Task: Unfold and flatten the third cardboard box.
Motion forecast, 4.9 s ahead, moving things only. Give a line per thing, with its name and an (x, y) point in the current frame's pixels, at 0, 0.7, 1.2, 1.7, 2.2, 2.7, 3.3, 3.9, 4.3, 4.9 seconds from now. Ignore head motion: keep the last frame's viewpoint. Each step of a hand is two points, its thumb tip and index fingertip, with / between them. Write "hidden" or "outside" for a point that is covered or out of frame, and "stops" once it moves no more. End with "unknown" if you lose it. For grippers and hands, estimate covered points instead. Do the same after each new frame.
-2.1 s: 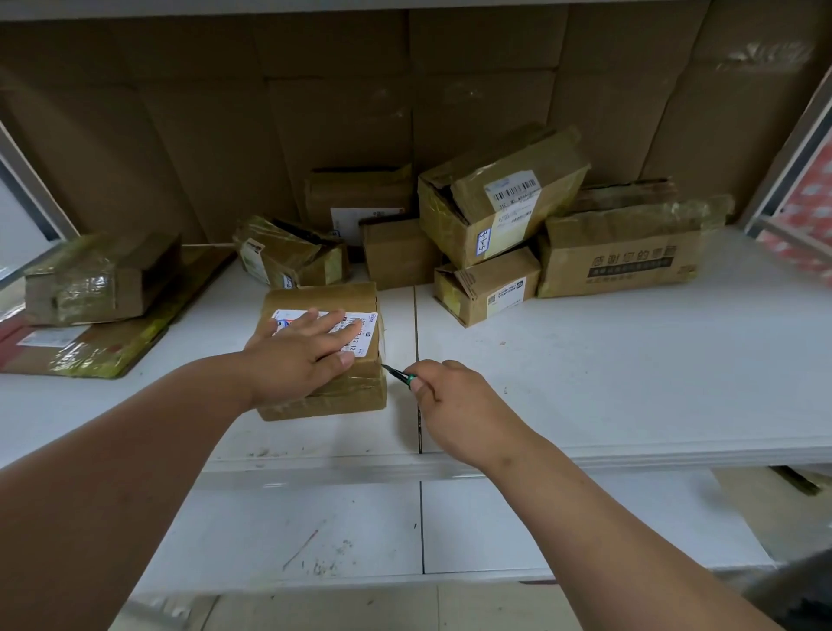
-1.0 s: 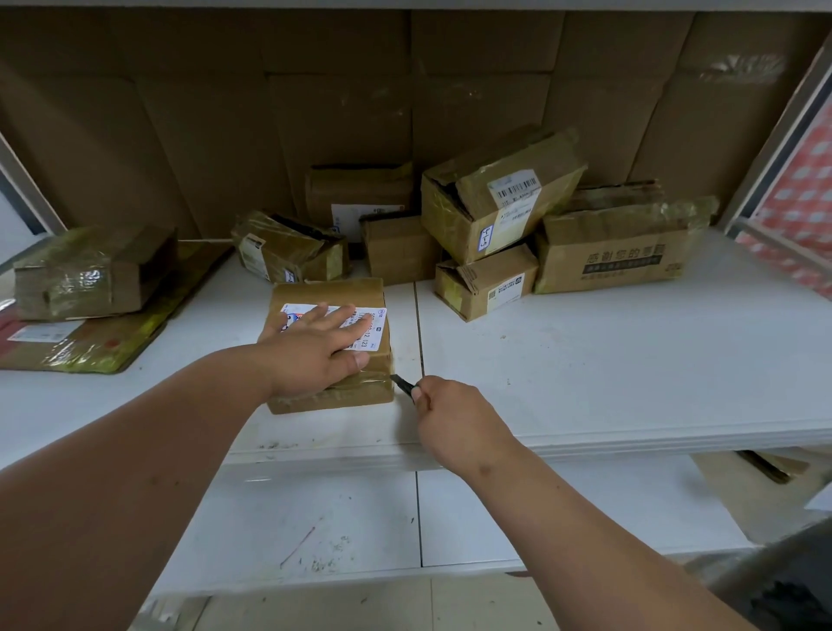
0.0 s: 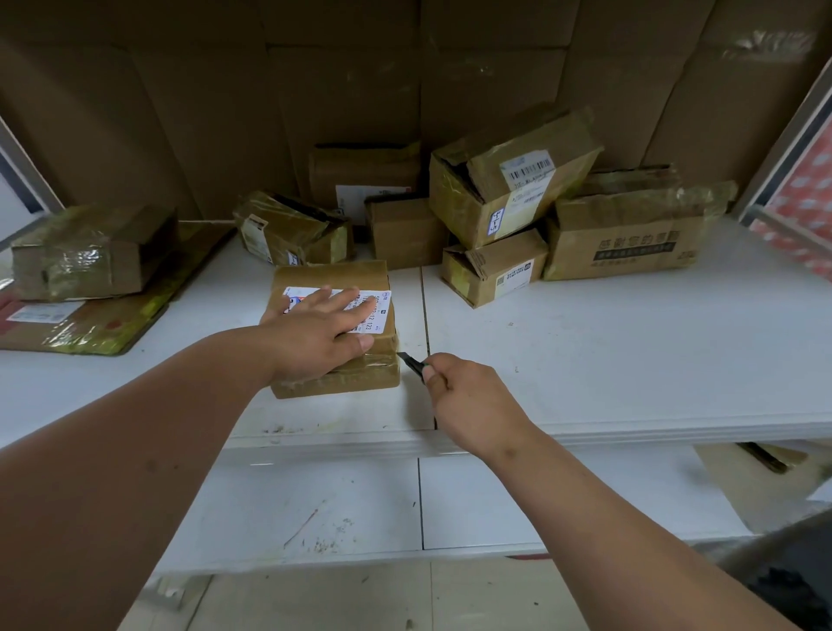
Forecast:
green utility knife: (415, 366) (411, 372) (413, 375) (419, 374) (416, 372) (413, 375) (428, 386) (443, 367) (426, 366) (426, 370)
right hand: (429, 365)/(422, 383) (422, 374)/(423, 396) (435, 386)/(424, 397) (438, 376)/(430, 393) (435, 374)/(437, 393) (431, 380)/(432, 397) (447, 382)/(448, 403) (450, 373)/(455, 381) (435, 374)/(439, 378) (435, 378)/(440, 383)

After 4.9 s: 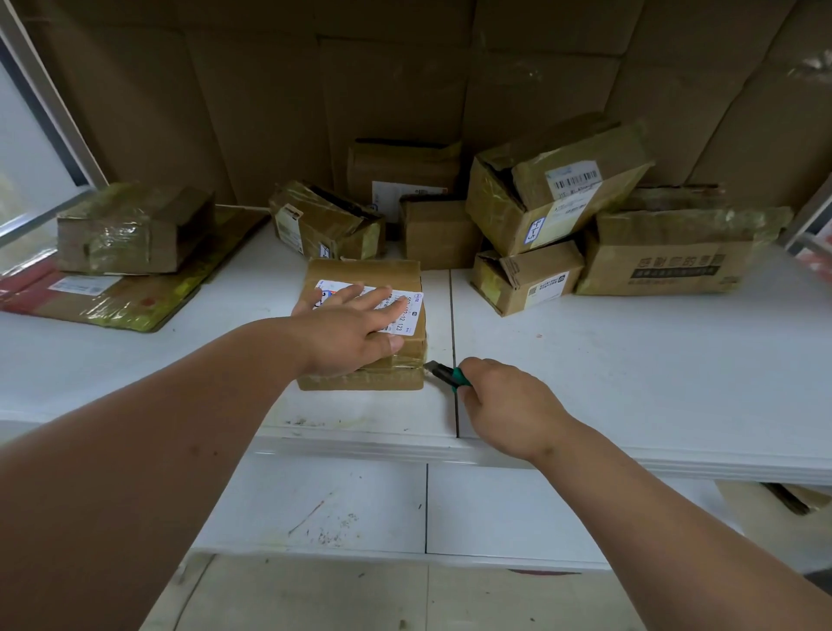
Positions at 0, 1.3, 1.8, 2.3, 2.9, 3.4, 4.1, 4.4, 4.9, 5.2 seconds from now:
small brown cardboard box with white label: (365, 325) (366, 323) (375, 324) (374, 325) (371, 327) (369, 326) (368, 326) (372, 326) (380, 328) (395, 325)
green utility knife: (452, 376) (489, 393) (489, 412) (458, 418) (430, 422) (371, 480) (446, 419) (429, 433) (428, 455) (455, 470)
left hand: (397, 335)/(404, 297) (365, 341)/(386, 300) (352, 358)/(384, 303) (356, 360)/(370, 315) (358, 353)/(372, 314) (357, 346)/(370, 313) (326, 363)/(371, 309) (341, 359)/(375, 309) (369, 361)/(389, 305) (395, 358)/(407, 303)
right hand: (461, 385)/(466, 390) (472, 381)/(477, 388) (463, 366)/(460, 372) (447, 374)/(445, 376) (428, 380)/(417, 380) (357, 415)/(347, 413) (445, 374)/(439, 376) (417, 381)/(414, 384) (406, 399)/(401, 406) (421, 411)/(419, 419)

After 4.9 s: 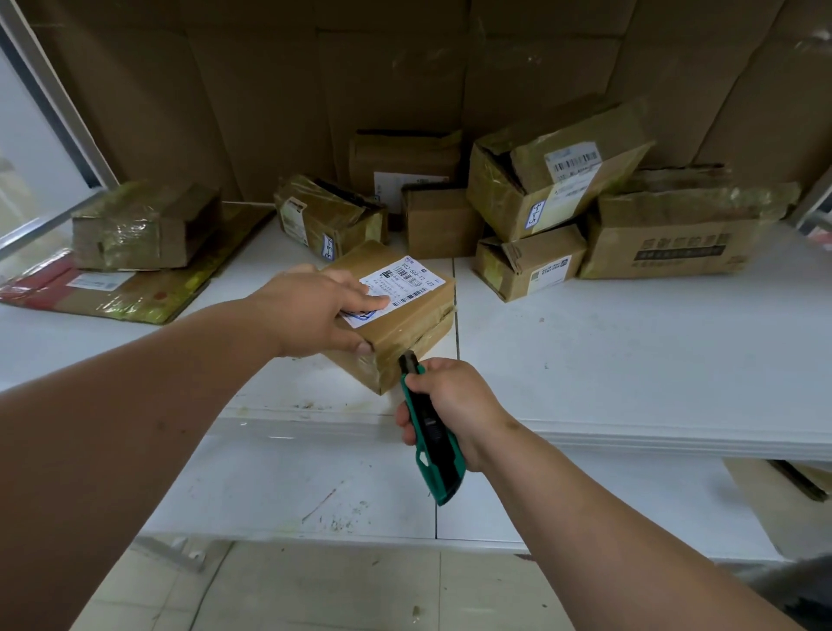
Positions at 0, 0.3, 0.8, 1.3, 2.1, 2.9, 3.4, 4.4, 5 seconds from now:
small brown cardboard box with white label: (383, 314) (398, 310) (417, 306) (418, 307) (418, 312) (420, 310) (401, 311) (365, 328) (371, 328)
green utility knife: (432, 432) (455, 445) (514, 433) (485, 373) (471, 379) (531, 350) (573, 380) stops
left hand: (374, 345)/(392, 291) (398, 341)/(410, 288) (430, 313)/(429, 277) (439, 312)/(449, 279) (437, 322)/(446, 289) (429, 328)/(447, 286) (370, 315)/(414, 297) (375, 360)/(383, 309) (381, 353)/(372, 313)
right hand: (410, 381)/(405, 388) (425, 392)/(422, 400) (495, 376)/(485, 376) (484, 375)/(470, 342) (482, 393)/(468, 399) (529, 354)/(534, 334) (459, 340)/(454, 290) (397, 337)/(428, 316) (424, 348)/(429, 322)

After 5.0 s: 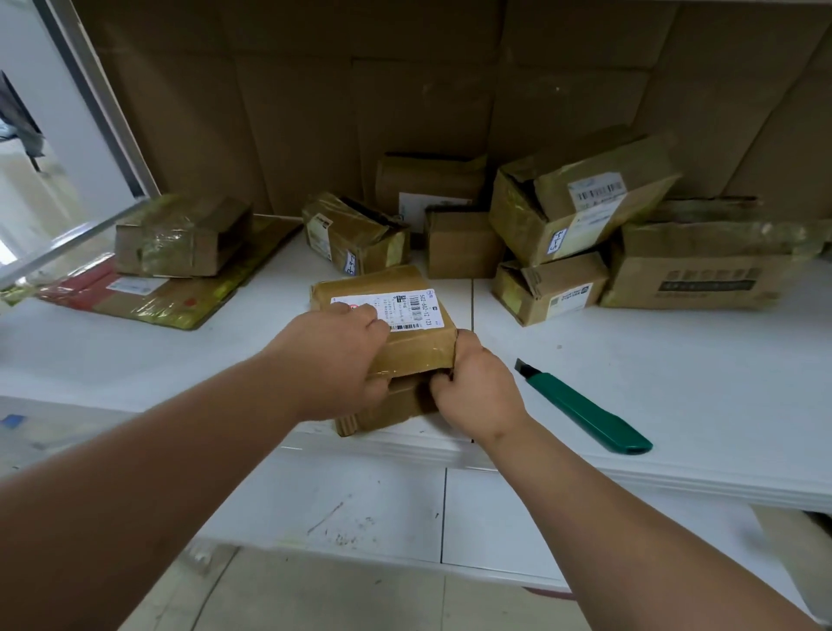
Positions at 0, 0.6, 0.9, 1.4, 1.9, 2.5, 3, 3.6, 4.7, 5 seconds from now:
small brown cardboard box with white label: (387, 346) (385, 334) (389, 332) (408, 339) (410, 356) (401, 369) (405, 372) (401, 377) (394, 380) (387, 385)
left hand: (395, 372)/(389, 331) (369, 335)/(333, 296) (372, 346)/(316, 290) (335, 357)/(352, 294) (342, 384)/(373, 337) (381, 379)/(373, 386) (390, 356)/(386, 328) (392, 347)/(384, 311) (376, 368)/(350, 317) (361, 360)/(331, 322)
right hand: (438, 368)/(444, 343) (444, 334)/(432, 323) (447, 331)/(432, 331) (479, 344)/(457, 332) (503, 367)/(480, 365) (424, 399)/(433, 360) (401, 360)/(418, 332) (395, 348)/(416, 313) (397, 366)/(442, 323) (419, 374)/(448, 348)

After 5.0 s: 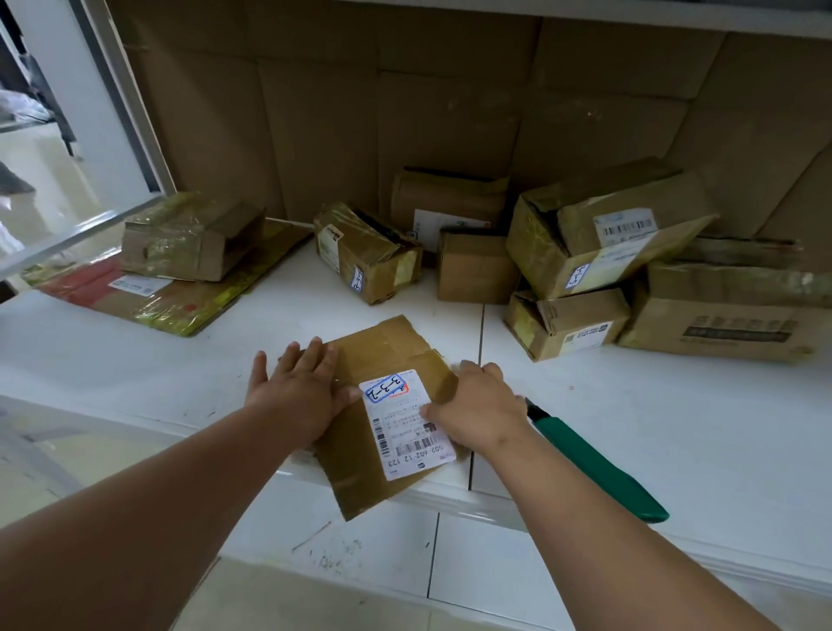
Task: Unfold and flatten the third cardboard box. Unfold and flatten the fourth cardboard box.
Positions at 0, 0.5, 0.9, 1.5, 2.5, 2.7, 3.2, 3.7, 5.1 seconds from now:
small brown cardboard box with white label: (385, 414) (356, 417) (266, 350) (202, 246) (203, 241) (204, 243) (206, 242) (198, 236) (183, 207)
oblong yellow-taped cardboard box: (368, 252) (368, 252) (368, 252) (368, 252) (368, 252) (368, 252) (368, 252) (368, 252) (350, 262)
large flattened box with red stripe: (179, 288) (179, 288) (179, 288) (179, 288) (179, 288) (179, 288) (179, 288) (236, 320) (165, 285)
left hand: (359, 385)/(333, 340) (319, 386)/(303, 342) (206, 341)/(189, 288) (119, 268)/(108, 209) (178, 278)/(173, 239) (174, 283)/(171, 238) (184, 287)/(172, 242) (189, 283)/(182, 242) (278, 285)/(265, 232)
right hand: (420, 406)/(452, 379) (407, 388)/(418, 380) (316, 341)/(323, 333) (237, 263)/(240, 241) (178, 264)/(221, 243) (177, 284)/(219, 251) (180, 311)/(230, 257) (205, 294)/(236, 257) (366, 287)/(372, 246)

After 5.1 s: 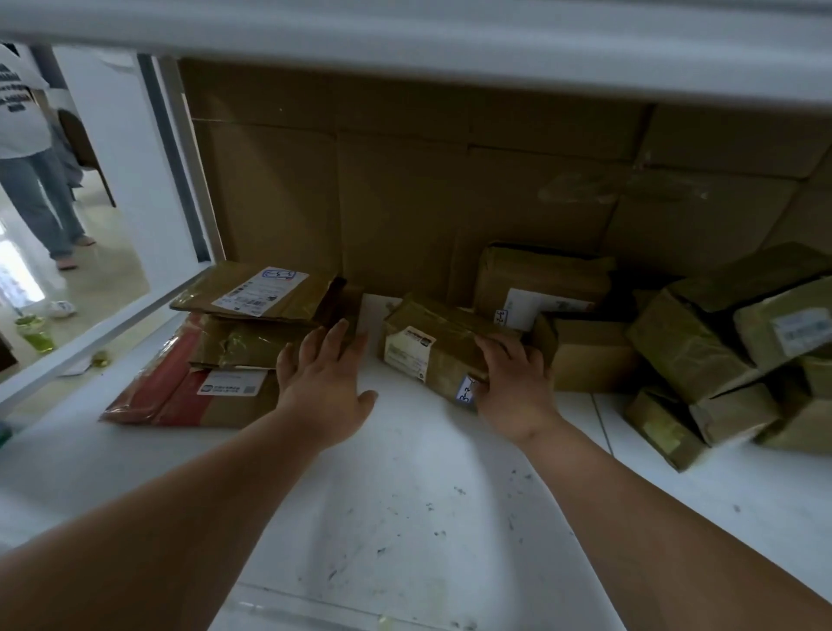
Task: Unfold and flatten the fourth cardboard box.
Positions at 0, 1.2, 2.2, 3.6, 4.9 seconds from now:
oblong yellow-taped cardboard box: (445, 349) (467, 480) (567, 517) (574, 495) (528, 488)
left hand: (378, 384)/(361, 322) (396, 436)/(385, 413) (553, 546)/(529, 479) (543, 543)/(476, 411) (614, 517)/(557, 420)
right hand: (475, 382)/(477, 333) (557, 475)/(582, 445) (651, 532)/(672, 507) (714, 489)/(713, 457) (658, 491)/(637, 477)

